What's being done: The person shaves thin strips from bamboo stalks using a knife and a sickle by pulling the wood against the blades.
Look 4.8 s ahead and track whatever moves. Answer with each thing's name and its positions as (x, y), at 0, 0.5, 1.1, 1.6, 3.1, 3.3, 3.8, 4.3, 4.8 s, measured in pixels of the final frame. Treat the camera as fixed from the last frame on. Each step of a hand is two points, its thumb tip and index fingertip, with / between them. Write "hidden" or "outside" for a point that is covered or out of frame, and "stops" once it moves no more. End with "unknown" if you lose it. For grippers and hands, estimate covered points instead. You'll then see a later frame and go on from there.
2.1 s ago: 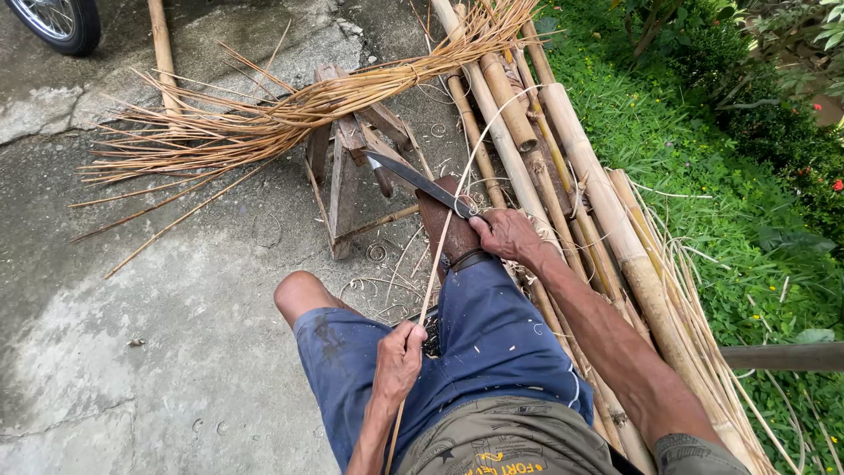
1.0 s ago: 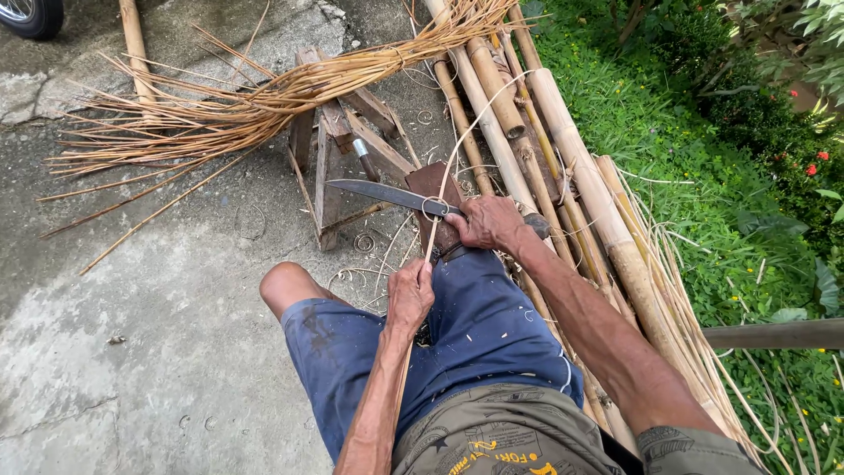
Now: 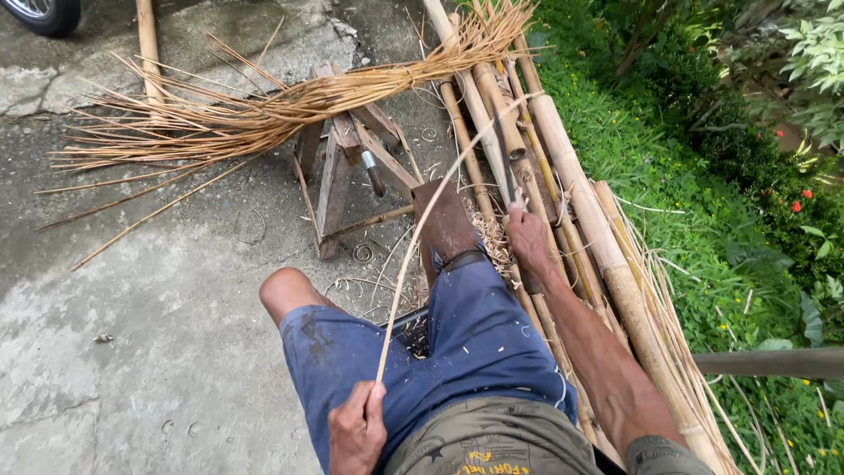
long machete knife: (510, 185) (550, 250) (486, 195) (446, 196) (428, 210) (426, 206) (435, 188) (478, 176) (432, 193)
long thin bamboo strip: (413, 241) (450, 193) (451, 205) (441, 233) (439, 237) (440, 237) (443, 236) (431, 221) (436, 222)
left hand: (377, 385)/(378, 386) (442, 221)/(443, 232) (444, 225)/(446, 236) (422, 312)/(423, 317) (431, 294)/(433, 301) (429, 309)/(430, 318) (411, 381)/(412, 387) (418, 275)/(421, 287) (420, 293)/(421, 302)
right hand: (513, 202)/(509, 234) (558, 276)/(584, 303) (509, 219)/(517, 237) (477, 221)/(495, 234) (452, 224)/(470, 225) (453, 221)/(472, 226) (460, 208)/(467, 219) (488, 190)/(491, 215) (458, 212)/(475, 220)

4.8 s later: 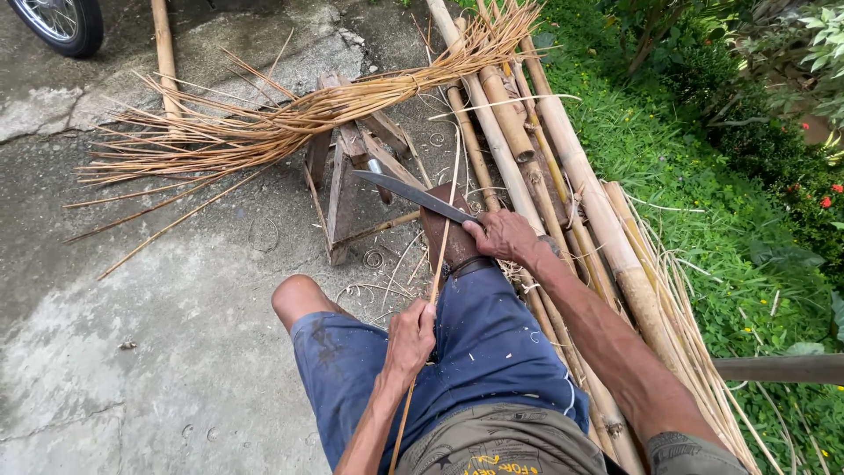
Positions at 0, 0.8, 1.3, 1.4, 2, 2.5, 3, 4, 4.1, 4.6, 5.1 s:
long machete knife: (440, 207) (436, 224) (433, 226) (433, 226) (431, 223) (466, 183) (451, 205) (434, 224) (433, 223) (431, 228) (426, 228)
long thin bamboo strip: (444, 235) (449, 226) (447, 238) (447, 239) (446, 248) (461, 246) (464, 231) (455, 222) (454, 222) (449, 236) (445, 253)
left hand: (429, 305)/(430, 314) (443, 252)/(447, 262) (439, 283)/(445, 293) (439, 290)/(444, 301) (433, 324)/(437, 333) (420, 384)/(425, 391) (458, 243)/(459, 252) (448, 245)/(450, 253) (449, 246)/(447, 255) (442, 274)/(443, 282) (433, 313)/(435, 319)
right hand: (466, 225)/(483, 233) (461, 238)/(478, 239) (458, 241)/(476, 242) (457, 240)/(474, 241) (456, 237)/(473, 239) (485, 211)/(492, 229) (480, 230)/(492, 243) (463, 240)/(481, 243) (462, 239)/(480, 243) (459, 245)/(474, 244) (455, 245)/(468, 243)

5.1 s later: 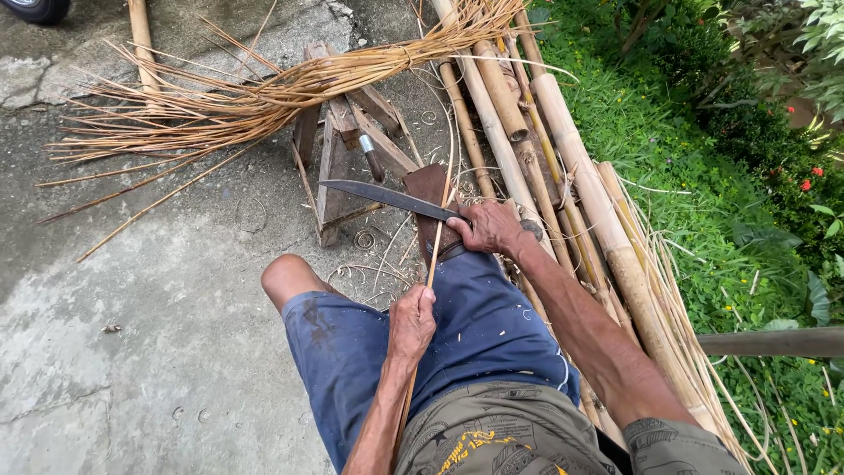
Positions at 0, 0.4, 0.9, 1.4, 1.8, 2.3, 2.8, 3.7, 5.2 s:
long machete knife: (419, 206) (424, 195) (451, 168) (451, 172) (451, 175) (428, 208) (429, 214) (420, 211) (425, 199)
long thin bamboo strip: (439, 231) (442, 234) (443, 237) (462, 249) (467, 252) (449, 236) (448, 231) (441, 238) (439, 244)
left hand: (427, 291)/(429, 297) (421, 343)/(423, 353) (419, 349)/(424, 366) (434, 366)/(428, 374) (440, 368)/(434, 374) (428, 316)/(430, 325) (445, 259)/(444, 267) (427, 326)/(428, 335) (417, 342)/(425, 361)
right hand: (450, 222)/(462, 221) (454, 214)/(463, 218) (477, 203)/(482, 216) (476, 204)/(490, 230) (475, 206)/(489, 230) (463, 226)/(481, 224) (458, 229)/(478, 228) (451, 227)/(467, 227) (457, 219)/(470, 220)

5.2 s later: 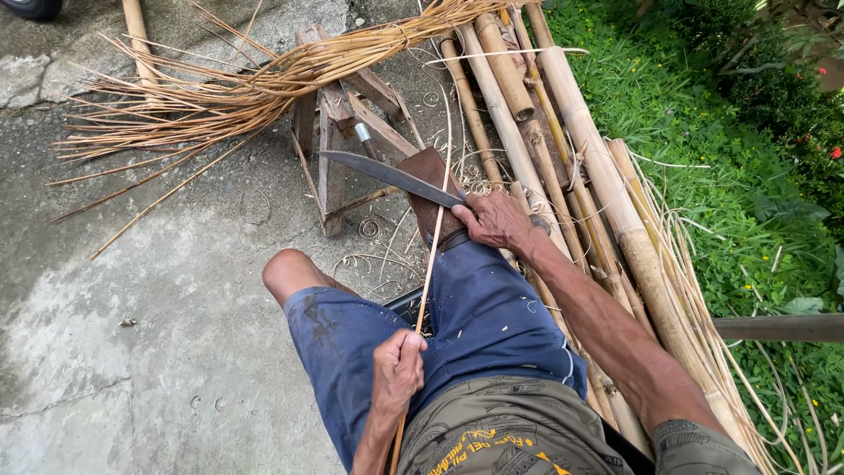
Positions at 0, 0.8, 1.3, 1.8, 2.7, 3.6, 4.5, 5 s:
long machete knife: (422, 189) (413, 208) (430, 172) (431, 186) (422, 206) (416, 211) (435, 155) (427, 177)
long thin bamboo strip: (437, 235) (432, 233) (443, 239) (437, 215) (439, 201) (435, 230) (418, 224) (438, 238)
left hand: (416, 335)/(425, 353) (424, 312)/(432, 325) (412, 388)/(419, 402) (429, 248)/(434, 257) (436, 230)/(439, 242) (423, 305)/(426, 318) (400, 354)/(411, 372) (409, 309)/(420, 324)
right hand: (455, 208)/(469, 209) (442, 222)/(462, 220) (458, 198)/(471, 209) (464, 212)/(476, 219) (454, 220)/(475, 217) (447, 225)/(462, 219) (466, 190)/(472, 202) (459, 201)/(468, 212)

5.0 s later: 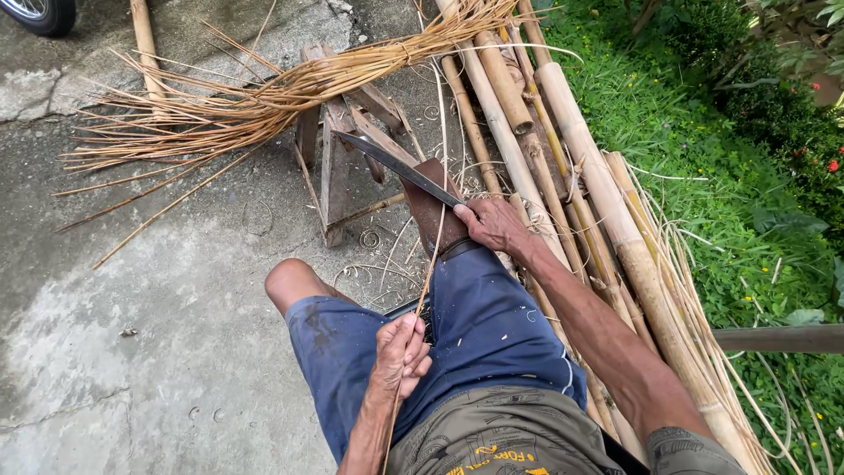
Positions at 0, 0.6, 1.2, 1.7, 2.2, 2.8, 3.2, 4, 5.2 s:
long machete knife: (427, 185) (429, 186) (427, 212) (427, 215) (424, 216) (423, 209) (432, 179) (424, 213) (496, 158)
long thin bamboo strip: (438, 244) (441, 242) (439, 234) (441, 233) (441, 235) (438, 243) (441, 242) (437, 235) (417, 227)
left hand: (410, 315)/(420, 330) (430, 330)/(425, 334) (425, 299)/(429, 308) (437, 258)/(440, 269) (435, 289)/(438, 300) (429, 327)/(428, 338) (421, 372)/(421, 384) (428, 306)/(425, 314) (403, 339)/(407, 350)
right hand: (458, 208)/(468, 219) (461, 208)/(474, 224) (458, 227)/(480, 228) (452, 230)/(475, 230) (451, 230)/(472, 229) (453, 225)/(475, 225) (465, 208)/(480, 221) (451, 228)/(474, 228) (506, 183)/(503, 214)

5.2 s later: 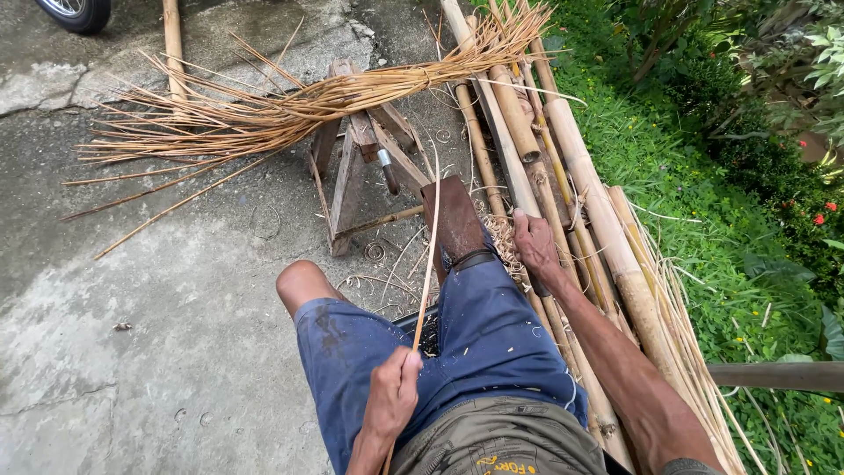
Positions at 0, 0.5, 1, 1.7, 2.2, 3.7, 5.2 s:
long machete knife: (509, 185) (444, 211) (438, 231) (429, 238) (439, 217) (556, 216) (430, 243)
long thin bamboo strip: (433, 244) (449, 244) (453, 232) (445, 245) (453, 248) (437, 253) (448, 236)
left hand: (413, 353)/(416, 365) (438, 283)/(439, 290) (444, 260)/(447, 277) (441, 287)/(446, 301) (435, 344)/(439, 357) (429, 307)/(433, 309) (440, 273)/(444, 287)
right hand: (518, 209)/(513, 239) (471, 230)/(487, 242) (466, 245)/(488, 248) (456, 251)/(476, 248) (467, 238)/(480, 244) (549, 219)/(538, 228) (459, 256)/(478, 254)

